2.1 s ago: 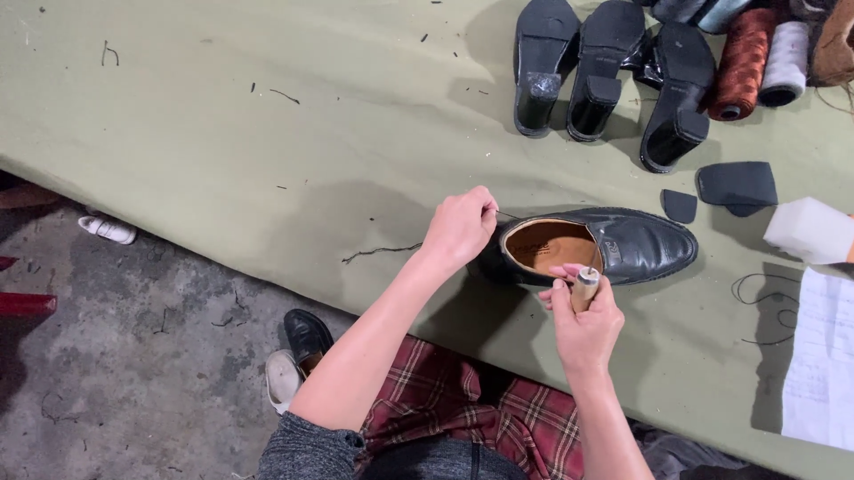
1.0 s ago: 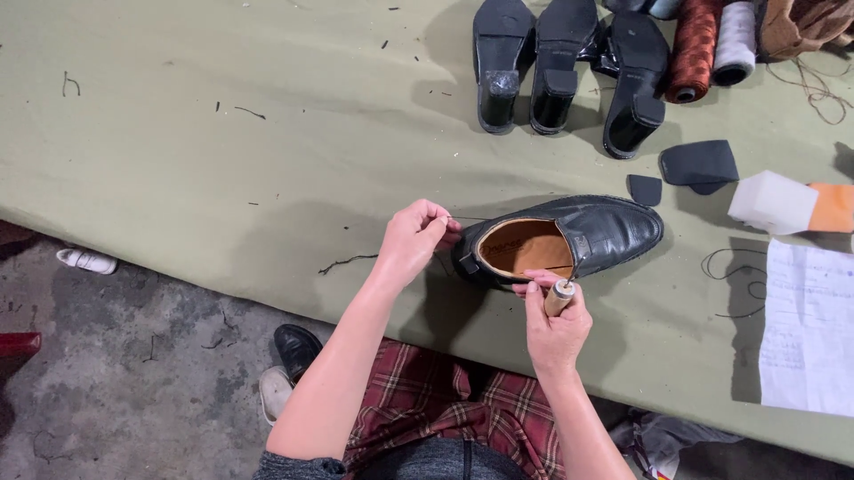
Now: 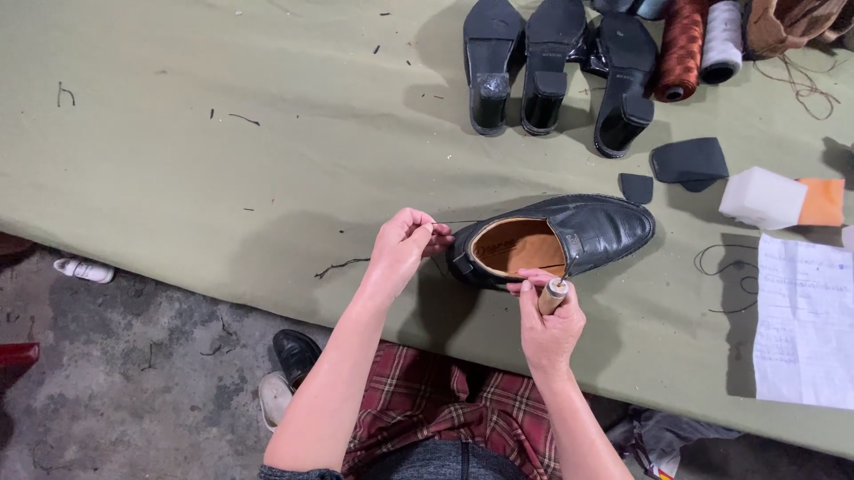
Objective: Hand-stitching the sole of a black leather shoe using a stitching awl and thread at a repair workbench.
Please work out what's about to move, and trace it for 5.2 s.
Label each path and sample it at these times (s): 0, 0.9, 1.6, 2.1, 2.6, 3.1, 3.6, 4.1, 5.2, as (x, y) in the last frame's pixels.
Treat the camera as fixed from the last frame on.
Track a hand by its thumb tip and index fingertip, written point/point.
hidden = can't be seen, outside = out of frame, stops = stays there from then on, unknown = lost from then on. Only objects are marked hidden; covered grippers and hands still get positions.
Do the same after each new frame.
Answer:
black leather loafer: (563, 239) (562, 238) (564, 239) (560, 272) (566, 279) (569, 283) (570, 282) (570, 283) (561, 284)
wooden-handled stitching awl: (554, 293) (553, 293) (557, 303) (582, 333) (577, 328) stops
black stitching thread: (364, 260) (363, 260) (394, 253) stops
left hand: (427, 228)/(437, 228) (424, 233)/(433, 232) (487, 256)/(469, 223) (496, 321)/(492, 299) (507, 327)/(487, 306) (506, 301)/(498, 293) (500, 304)/(496, 307) (507, 308)/(502, 311) (476, 333)/(472, 316)
right hand: (527, 280)/(530, 285) (527, 281)/(530, 285) (526, 289)/(531, 293) (554, 319)/(563, 326) (536, 316)/(556, 325) stops

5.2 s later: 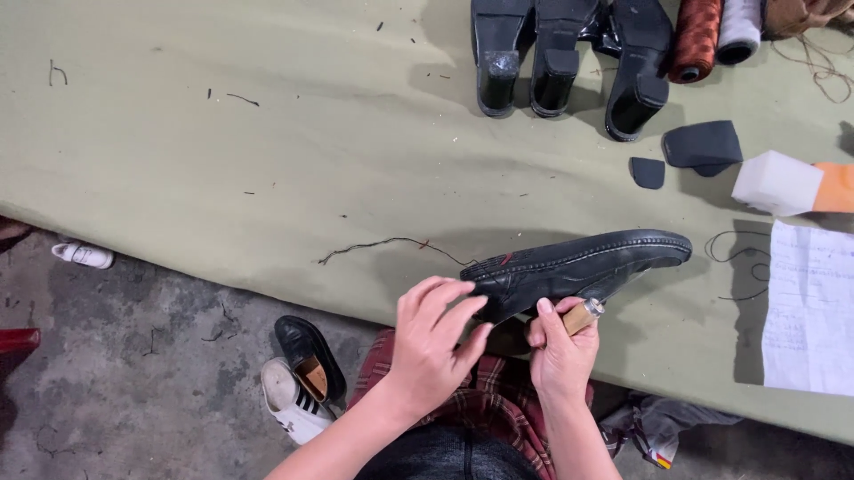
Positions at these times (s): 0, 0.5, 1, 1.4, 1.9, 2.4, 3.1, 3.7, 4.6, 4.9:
black leather loafer: (571, 269) (573, 268) (574, 266) (570, 264) (575, 249) (576, 224) (572, 230) (575, 237) stops
wooden-handled stitching awl: (583, 313) (583, 312) (585, 310) (583, 309) (585, 290) (579, 267) (537, 266) (524, 244) stops
black stitching thread: (398, 239) (398, 239) (395, 238) (459, 228) (394, 239) stops
left hand: (486, 319)/(482, 302) (494, 290)/(490, 295) (459, 258)/(459, 265) (443, 229)/(444, 233) (501, 289)/(496, 235) (495, 244)/(493, 208) (477, 207)/(471, 226) (485, 210)/(493, 212) stops
right hand: (543, 303)/(563, 310) (544, 302)/(562, 310) (544, 300)/(563, 309) (543, 298)/(562, 307) (545, 276)/(561, 281) (538, 264)/(553, 259) (527, 279)/(546, 244) (525, 261)/(531, 240) stops

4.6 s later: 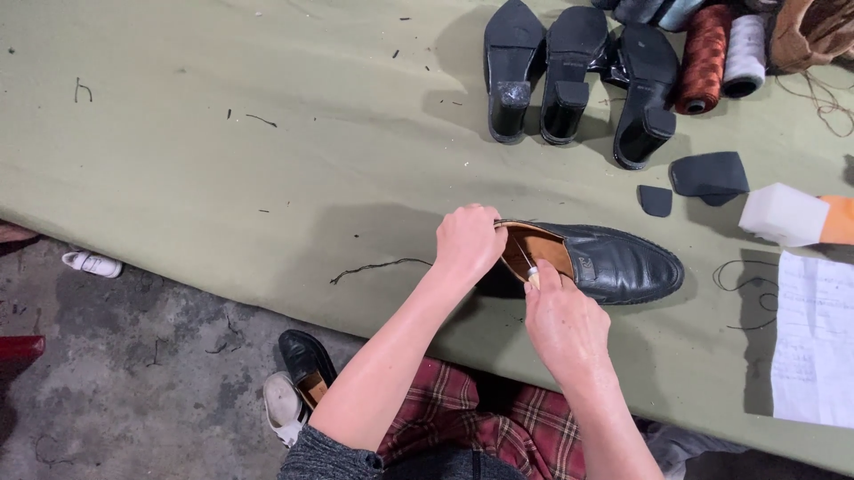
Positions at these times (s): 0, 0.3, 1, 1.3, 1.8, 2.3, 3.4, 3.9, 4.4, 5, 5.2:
black leather loafer: (582, 263) (581, 262) (582, 262) (582, 262) (583, 261) (582, 254) (579, 245) (577, 241) stops
wooden-handled stitching awl: (534, 276) (530, 274) (525, 267) (521, 262) hidden hidden hidden hidden (514, 242) hidden hidden
right hand: (533, 290)/(542, 268) (529, 288)/(538, 265) (526, 285)/(537, 264) (526, 287)/(537, 263) (535, 285)/(535, 262) (534, 280)/(534, 254) (527, 268)/(526, 258) (522, 263)/(521, 255) (517, 249)/(520, 236) (512, 252)/(514, 241) (519, 257)/(518, 233)

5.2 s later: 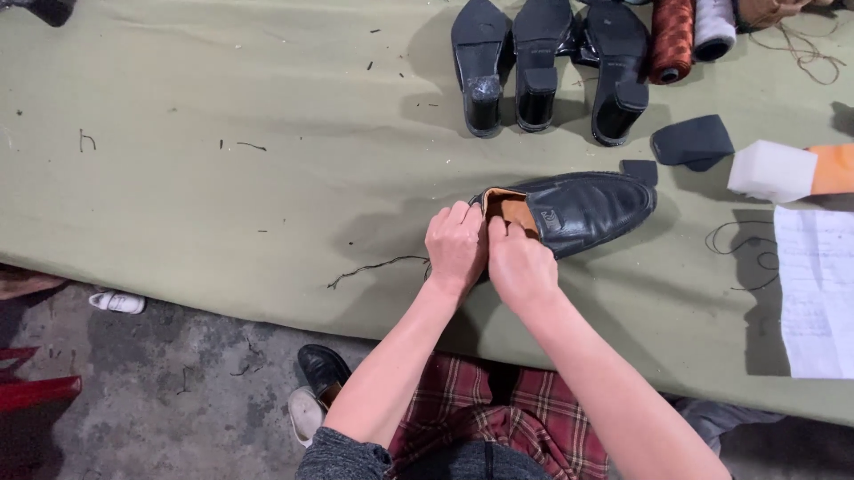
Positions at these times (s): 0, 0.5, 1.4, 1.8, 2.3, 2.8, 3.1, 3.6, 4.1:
black leather loafer: (552, 220) (565, 228) (555, 253) (554, 248) (554, 242) (550, 241) (550, 237) stops
wooden-handled stitching awl: hidden hidden (514, 310) (514, 301) (515, 293) (511, 290) (514, 286) (518, 291) (513, 284)
left hand: (477, 211)/(476, 219) (493, 240)/(493, 224) (481, 278)/(489, 267) (471, 270)/(484, 247) (475, 260)/(489, 241) (477, 249)/(488, 243) (475, 243)/(487, 243) stops
right hand: (506, 246)/(502, 222) (506, 266)/(515, 245) (502, 315)/(516, 308) (510, 308)/(501, 312) (511, 305)/(525, 284) (513, 298)/(504, 290) (513, 298)/(525, 275) (516, 301)/(521, 275) (512, 289)/(503, 283)

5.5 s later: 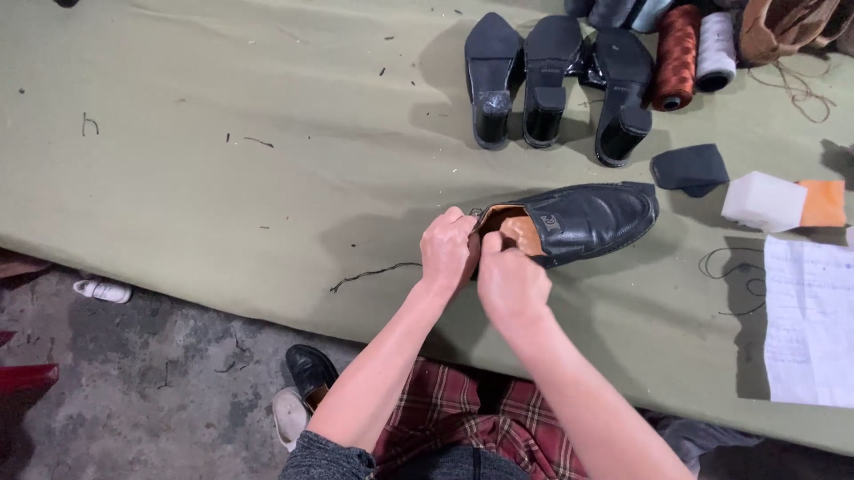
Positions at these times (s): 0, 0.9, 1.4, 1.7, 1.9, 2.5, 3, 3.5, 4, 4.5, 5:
black leather loafer: (554, 227) (560, 248) (562, 270) stops
wooden-handled stitching awl: hidden (510, 269) (508, 292) (507, 292) (510, 295) (504, 294) stops
left hand: (470, 228)/(472, 241) (482, 254)/(486, 239) (484, 258)/(488, 259) (483, 256)/(486, 260) (479, 256)/(486, 261) (473, 263)/(484, 262) (476, 257)/(485, 259) stops
right hand: (500, 261)/(504, 242) (505, 274)/(516, 264) (516, 285)/(503, 289) (510, 291)/(506, 291) (504, 304)/(517, 295) (504, 300)/(496, 310) (497, 310)/(513, 294) (503, 310)/(509, 302) (501, 311)/(509, 301) (500, 310)/(499, 306) (502, 312)/(507, 304)

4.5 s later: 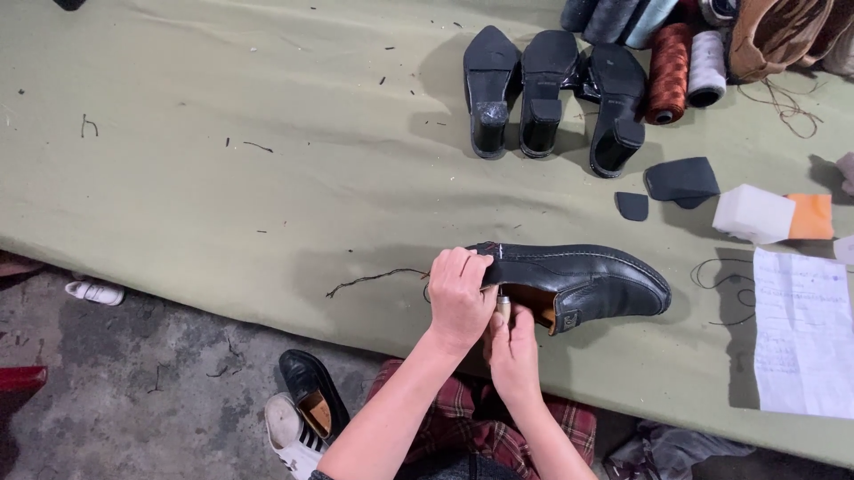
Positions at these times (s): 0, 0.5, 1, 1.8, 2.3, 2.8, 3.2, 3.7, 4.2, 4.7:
black stitching thread: (399, 271) (399, 271) (399, 271) (399, 271) (380, 276) (389, 273) (384, 275) (395, 271) stops
left hand: (476, 267)/(487, 263) (475, 269)/(487, 261) (475, 268)/(488, 260) (478, 257)/(483, 237) (488, 262)/(507, 257) (486, 257)/(488, 261) (484, 254)/(500, 248) (487, 249)/(487, 264) (487, 253)/(486, 264) (472, 264)/(485, 267)
right hand: (499, 317)/(497, 312) (501, 318)/(505, 310) (499, 322)/(515, 305) (499, 320)/(503, 325) (496, 320)/(499, 321) (497, 319)/(501, 320) (496, 320)/(501, 319) (496, 319)/(501, 315) stops

